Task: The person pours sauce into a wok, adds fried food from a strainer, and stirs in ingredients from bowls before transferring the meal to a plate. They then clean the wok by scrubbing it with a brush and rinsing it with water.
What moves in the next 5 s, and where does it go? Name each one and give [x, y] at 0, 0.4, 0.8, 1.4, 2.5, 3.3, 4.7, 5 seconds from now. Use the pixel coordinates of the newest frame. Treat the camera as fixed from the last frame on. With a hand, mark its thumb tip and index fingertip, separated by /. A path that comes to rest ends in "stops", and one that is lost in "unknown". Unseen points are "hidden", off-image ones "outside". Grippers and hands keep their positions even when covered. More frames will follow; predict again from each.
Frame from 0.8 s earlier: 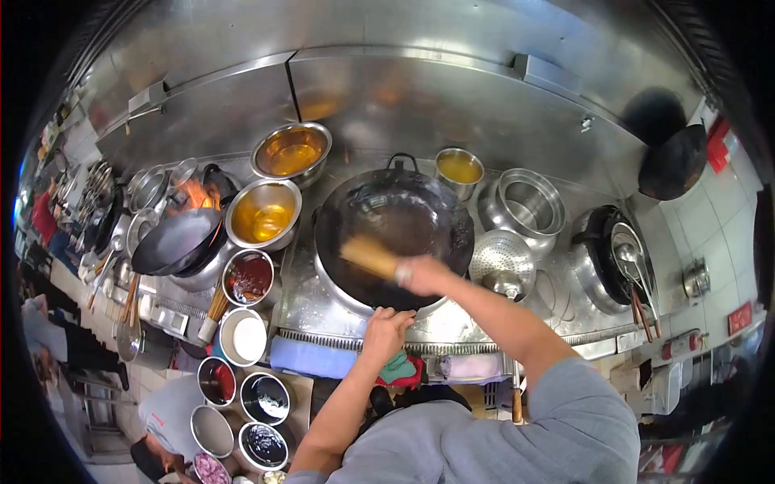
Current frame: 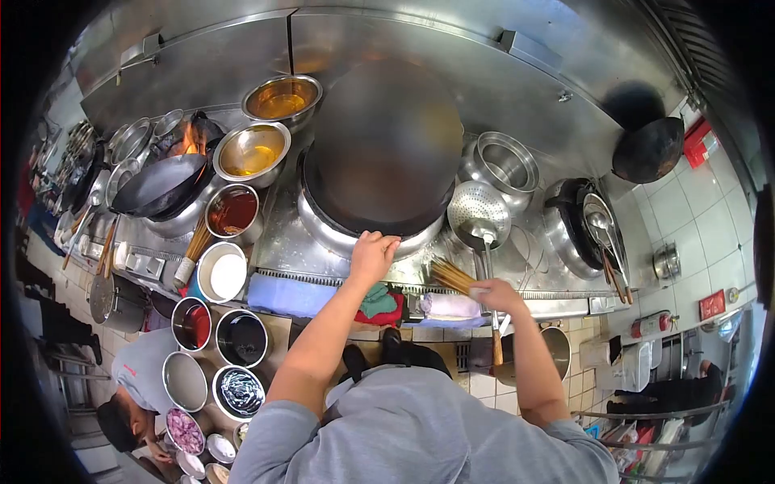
green cloth: [378, 301] [378, 301] [380, 289] [365, 351] [323, 404] [343, 430] [341, 438] [319, 462]
left hand: [395, 244]/[397, 239] [390, 275]/[384, 253] [394, 306]/[374, 278] [354, 368]/[332, 352] [314, 443]/[286, 426] [325, 437]/[311, 436] [346, 443]/[310, 419] outside/[306, 437]
right hand: [477, 294]/[473, 283] [446, 326]/[445, 309] [439, 346]/[428, 332] [385, 350]/[378, 331] [354, 397]/[333, 360] [372, 450]/[352, 442] [382, 462]/[337, 445] [574, 261]/[490, 210]

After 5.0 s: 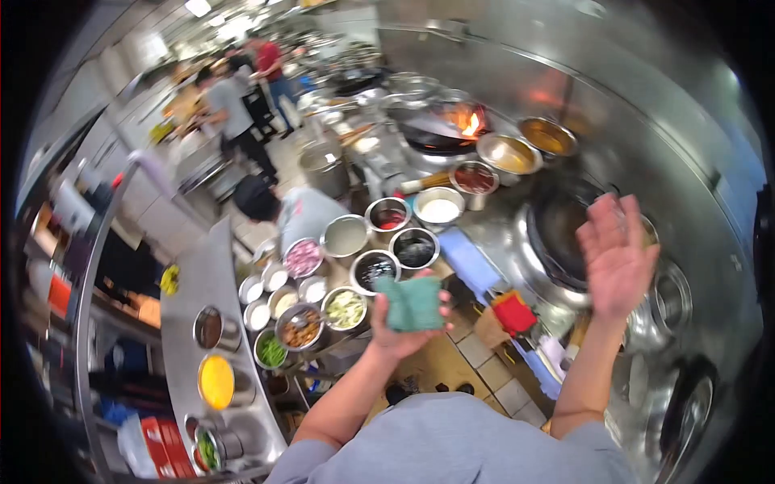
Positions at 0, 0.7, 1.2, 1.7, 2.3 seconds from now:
large black two-handled wok: [575, 230] [575, 230] [575, 230] [585, 229] [572, 208]
green cloth: [411, 304] [488, 302] [542, 262] [549, 267] [505, 217]
left hand: [381, 295]/[433, 274] [502, 305]/[502, 299] [551, 245]/[550, 265] [556, 265]/[555, 267] [508, 228]/[508, 217]
right hand: [654, 255]/[622, 209] [609, 291]/[586, 249] [605, 380]/[597, 368] [574, 391]/[567, 384] [590, 403]/[585, 398]

